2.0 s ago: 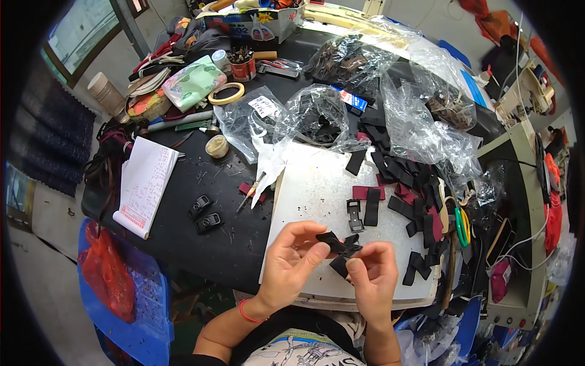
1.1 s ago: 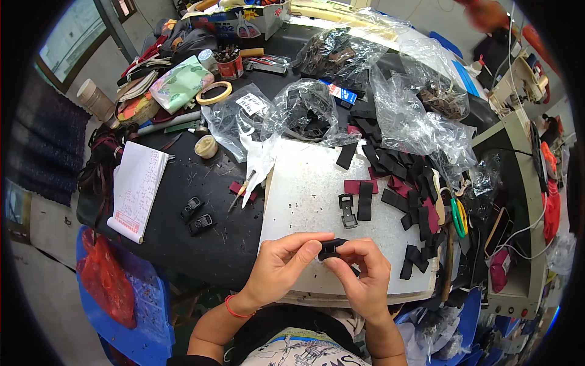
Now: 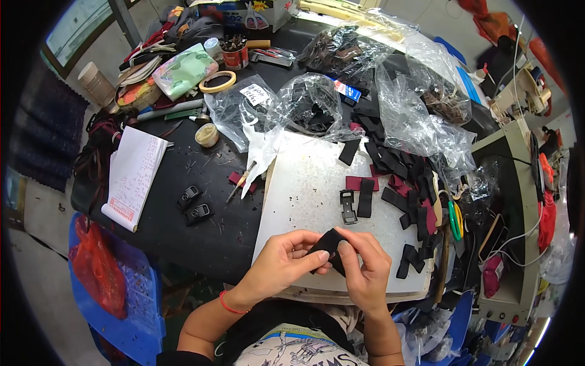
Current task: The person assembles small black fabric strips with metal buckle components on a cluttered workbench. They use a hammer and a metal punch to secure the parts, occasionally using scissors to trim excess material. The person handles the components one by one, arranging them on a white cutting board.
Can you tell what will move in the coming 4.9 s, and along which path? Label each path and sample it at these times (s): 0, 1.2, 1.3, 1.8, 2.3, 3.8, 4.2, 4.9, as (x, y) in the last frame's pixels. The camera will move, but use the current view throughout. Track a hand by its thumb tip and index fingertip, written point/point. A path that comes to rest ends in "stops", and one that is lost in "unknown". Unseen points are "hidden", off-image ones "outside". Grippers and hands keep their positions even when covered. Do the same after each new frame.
black buckle with fabric straps: (329, 249) (317, 244) (313, 243) (321, 246) (313, 251) (174, 178) stops
black fabric strip: (336, 263) (336, 263) (336, 263) (336, 263) (336, 263) (336, 263) (336, 263) (385, 233)
left hand: (326, 253)/(330, 242) (308, 253)/(313, 233) (306, 250)/(312, 232) (306, 254)/(320, 238) (303, 259)/(311, 242) (278, 202)/(290, 191) (306, 225)/(323, 222) (334, 191)/(350, 187)
right hand: (339, 247)/(340, 228) (332, 244)/(334, 241) (329, 247)/(333, 243) (334, 249)/(336, 242) (321, 252)/(324, 227) outside outside (379, 248)/(388, 233)

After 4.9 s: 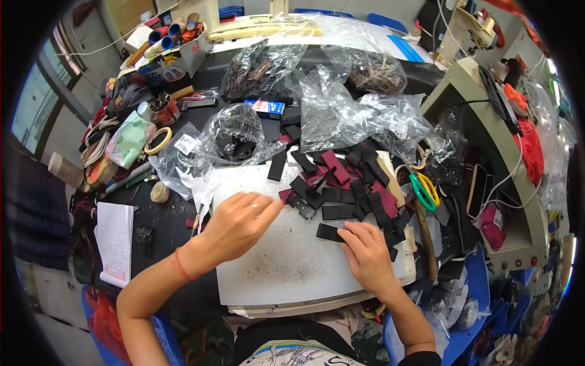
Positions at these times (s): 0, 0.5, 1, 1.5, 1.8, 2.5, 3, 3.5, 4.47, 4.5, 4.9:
dark metal buckle: (301, 206) (282, 218) (278, 213) stops
thin metal punch: (196, 224) (192, 228) (187, 233) (182, 239) (245, 261) (263, 259) (264, 257) (266, 255) (215, 263) (219, 264) (232, 261)
hammer with wooden handle: (424, 231) (424, 231) (424, 231) (424, 231) (424, 231) (435, 211) (353, 262) (353, 263) (322, 270) (317, 272) (304, 274)
black fabric strip: (333, 233) (334, 232) (336, 230) (264, 275) (259, 277) stops
left hand: (265, 210)/(277, 203) (205, 221)/(199, 216) (198, 226)/(192, 216) (188, 240)/(189, 233) (254, 268)/(249, 255) (270, 266)/(270, 261) (286, 270)/(285, 258) (276, 266)/(274, 259) (227, 264)/(221, 253) (228, 266)/(223, 255) (241, 268)/(240, 255)
right hand: (340, 247)/(342, 231) (301, 228)/(292, 216) (348, 245)/(349, 225) (287, 279)/(277, 260) (429, 219)/(433, 209) (429, 226)/(427, 234) (363, 276)/(376, 265) (355, 283)/(371, 275) (329, 289)/(346, 277) (323, 291)/(342, 279) (309, 293)/(336, 284)

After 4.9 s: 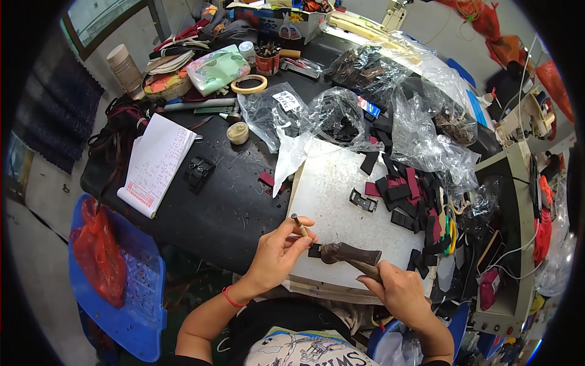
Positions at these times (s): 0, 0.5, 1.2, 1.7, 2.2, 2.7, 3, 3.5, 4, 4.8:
thin metal punch: (302, 228) (305, 231) (310, 235) (314, 204) (351, 154) (319, 197) (326, 198) (331, 198) (337, 198) (293, 191)
hammer with wooden handle: (359, 263) (425, 259) (363, 262) (413, 242) (413, 266) (382, 247) (379, 246) (424, 222) (407, 225) (366, 231)
black fabric strip: (369, 163) (369, 163) (369, 163) (369, 163) (363, 170) (324, 218) stops
left hand: (307, 238)/(310, 226) (313, 255)/(328, 242) (312, 247)/(313, 237) (320, 220)/(320, 209) (355, 171)/(351, 164) (321, 204)/(326, 195) (332, 203)/(333, 197) (343, 220)/(343, 210) (339, 209)/(337, 204) (301, 197)/(300, 186)
right hand: (359, 281)/(385, 280) (401, 270)/(411, 263) (367, 280)/(389, 275) (406, 260)/(415, 259) (403, 280)/(409, 278) (378, 263)/(395, 259) (376, 264)/(387, 255) (418, 239)/(422, 233) (403, 243)/(411, 241) (369, 251)/(390, 247)

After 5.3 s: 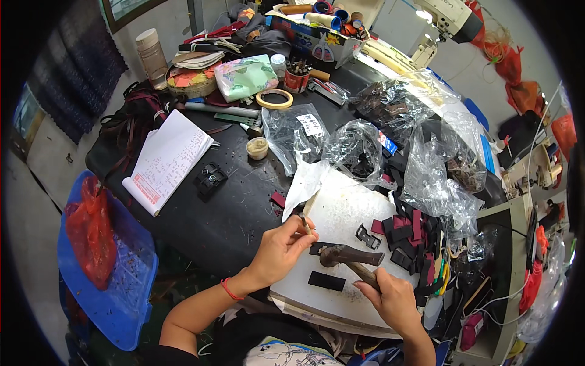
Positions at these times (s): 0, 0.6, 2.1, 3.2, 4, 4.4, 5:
thin metal punch: (305, 226) (304, 219) (324, 269) (353, 178) hidden hidden hidden
hammer with wooden handle: (357, 266) (384, 248) (443, 309) stops
black fabric strip: (326, 281) (326, 281) (326, 278) hidden hidden hidden (228, 206)
crumpled clear plastic bag: (437, 187) (437, 187) (437, 187) (437, 187) (462, 186) (447, 193) (447, 193)
left hand: (311, 237)/(311, 226) (314, 233)/(309, 224) (312, 277)/(314, 265) (360, 174)/(373, 148) (398, 168)/(404, 160) (410, 178)/(395, 172) (363, 214)/(369, 200)
right hand: (356, 286)/(379, 285) (377, 270)/(396, 270) (399, 286)/(411, 278) (367, 222)/(371, 212) (454, 193)/(458, 192) (404, 187)/(406, 190) (367, 261)/(385, 241)

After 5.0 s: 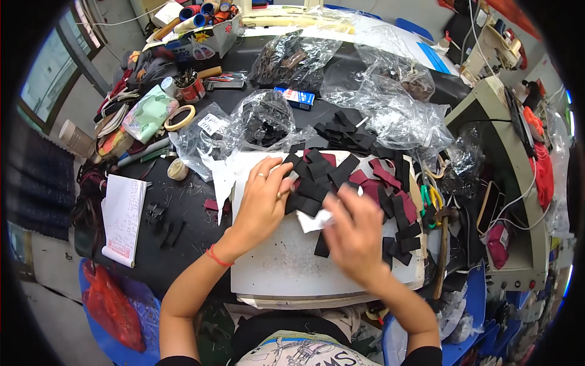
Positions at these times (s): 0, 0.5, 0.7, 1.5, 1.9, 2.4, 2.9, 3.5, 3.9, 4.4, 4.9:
thin metal punch: hidden (302, 189) (295, 200) (262, 264) (278, 283) (261, 256) (275, 251) (278, 242) (300, 257) (231, 234) (243, 249)
hammer with wooden handle: (444, 245) (444, 245) (444, 245) (444, 245) (444, 245) (449, 227) (425, 240) (370, 252) (394, 249) (343, 266) (313, 275)
white paper scrap: (314, 221) (382, 188) (403, 292) (370, 320) stops
black fabric strip: hidden hidden hidden (291, 261) (282, 267) (274, 274) stops
black fabric strip: hidden (293, 220) (293, 220) (274, 242) stops
black fabric strip: (323, 244) (323, 244) (323, 244) (320, 243) (318, 256) stops
pile of black and maroon fabric strips: (334, 183) (343, 177) (347, 182) stops
left hand: (292, 182)/(292, 164) (310, 188)/(310, 168) (304, 195)/(304, 166) (271, 267)/(274, 247) (275, 279)/(276, 265) (269, 261)/(271, 252) (283, 259)/(283, 253) (288, 254)/(285, 245) (295, 271)/(296, 260) (241, 240)/(236, 222) (250, 258)/(252, 245)
right hand: (319, 227)/(324, 199) (404, 192)/(401, 185) (404, 268)/(401, 258) (335, 262)/(332, 243) (350, 256)/(351, 238) (447, 231)/(451, 233) (417, 257)/(420, 256) (364, 268)/(373, 255) (391, 264)/(392, 257) (342, 279)/(354, 268) (319, 288)/(341, 280)

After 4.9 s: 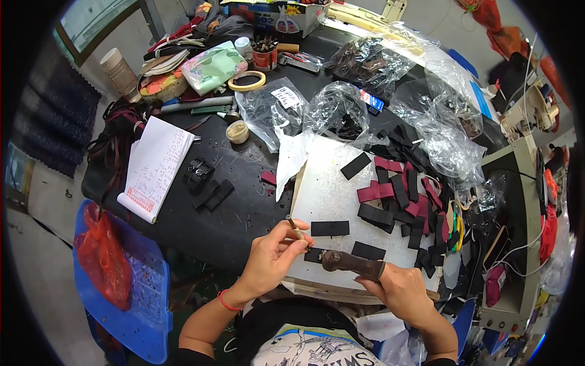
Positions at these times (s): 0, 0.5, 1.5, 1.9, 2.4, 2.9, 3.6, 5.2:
thin metal punch: (297, 231) (329, 252) (321, 246) (329, 256) (325, 201) (331, 204) (335, 201) (329, 216)
hammer with wooden handle: (360, 269) (454, 252) (420, 246) (469, 268) (419, 243) (409, 242) (421, 236) (438, 215)
left hand: (303, 242)/(307, 228) (311, 256)/(321, 244) (313, 260)/(317, 250) (316, 266)/(319, 254) (333, 217)/(331, 206) (339, 213)/(339, 205) (341, 214)/(340, 206) (318, 227)/(321, 216)
right hand: (360, 283)/(383, 279) (388, 271)/(402, 264) (408, 263)/(410, 257) (463, 285)/(442, 268) (404, 255)/(414, 249) (399, 257)/(406, 248) (406, 247)/(416, 239) (389, 245)/(401, 235)

